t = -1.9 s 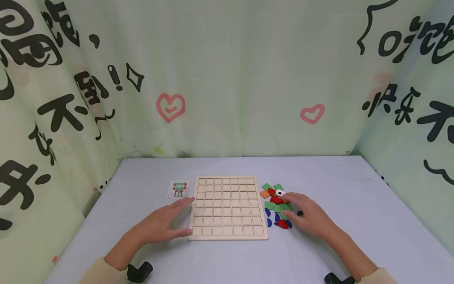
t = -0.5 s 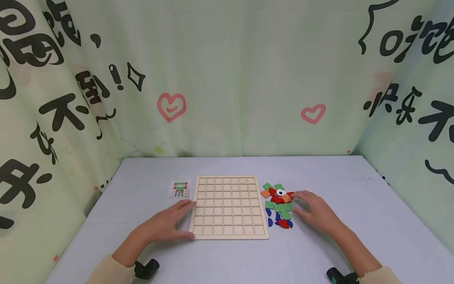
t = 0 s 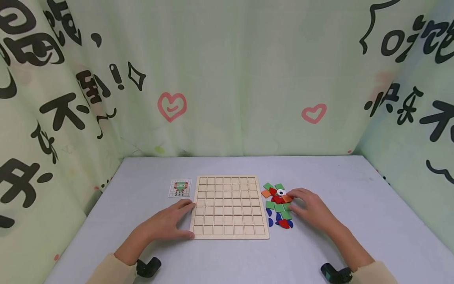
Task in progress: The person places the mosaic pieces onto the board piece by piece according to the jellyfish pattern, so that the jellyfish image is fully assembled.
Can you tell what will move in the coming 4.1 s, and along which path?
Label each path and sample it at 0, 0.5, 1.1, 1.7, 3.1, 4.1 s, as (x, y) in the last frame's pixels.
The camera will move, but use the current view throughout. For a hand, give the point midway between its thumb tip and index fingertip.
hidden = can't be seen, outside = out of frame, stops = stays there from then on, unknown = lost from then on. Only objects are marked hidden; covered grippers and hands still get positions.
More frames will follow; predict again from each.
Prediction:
red quarter-circle piece: (275, 200) (275, 200) (275, 200) (275, 200) (275, 197) (263, 192)
right hand: (292, 200) (285, 198) (280, 198) (280, 198) (278, 197) (266, 192)

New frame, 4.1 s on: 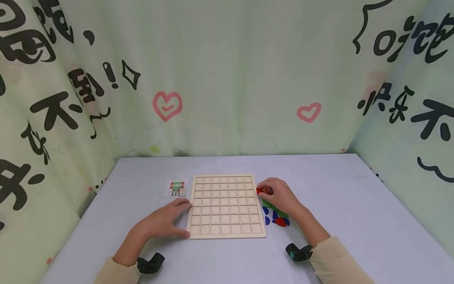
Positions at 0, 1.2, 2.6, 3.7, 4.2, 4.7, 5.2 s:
red quarter-circle piece: (260, 191) (246, 188) (240, 186) stops
right hand: (262, 191) (251, 188) (246, 185) (257, 185) (264, 186) (269, 184) (271, 184)

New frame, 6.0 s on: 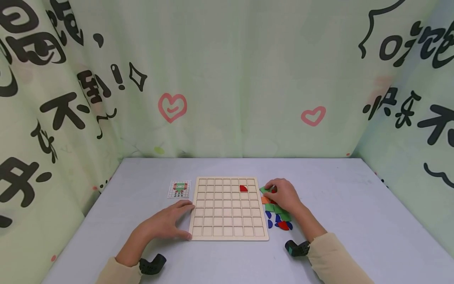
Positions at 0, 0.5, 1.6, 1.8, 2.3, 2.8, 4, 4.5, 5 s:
green square tile: (264, 190) (264, 190) (252, 190) (249, 190) (245, 189) (240, 189) (234, 188) stops
right hand: (269, 190) (269, 189) (258, 190) (256, 190) (252, 189) (247, 188) (241, 188) (248, 186) (257, 186)

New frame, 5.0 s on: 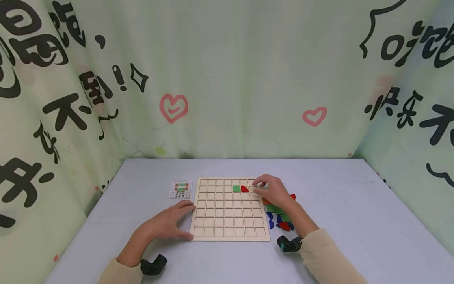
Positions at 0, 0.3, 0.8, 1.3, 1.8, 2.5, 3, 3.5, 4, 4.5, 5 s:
red quarter-circle piece: (276, 194) (276, 194) (276, 194) (276, 194) (273, 196) (275, 194) (275, 193) (275, 194) (279, 186) stops
right hand: (258, 186) (264, 187) (276, 188) (283, 187) (279, 189) (278, 189) (285, 188) (280, 187) (281, 185) (278, 190) (279, 190)

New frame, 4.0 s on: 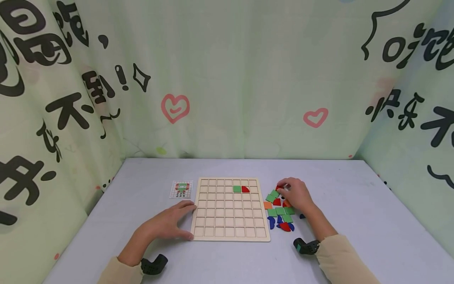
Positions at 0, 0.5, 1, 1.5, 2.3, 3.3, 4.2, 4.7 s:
green square tile: (275, 194) (275, 194) (274, 191) (274, 191) (261, 191) (251, 190) (244, 190) (240, 189)
right hand: (282, 186) (278, 191) (280, 191) (280, 191) (268, 190) (258, 189) (252, 188) (247, 188)

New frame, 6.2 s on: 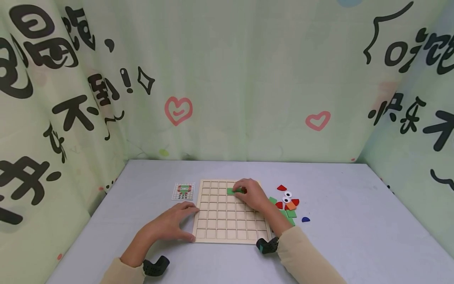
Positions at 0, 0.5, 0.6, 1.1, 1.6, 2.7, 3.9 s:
right hand: (239, 191) (245, 192) (248, 192) (258, 194) (269, 193) (275, 198) (274, 194)

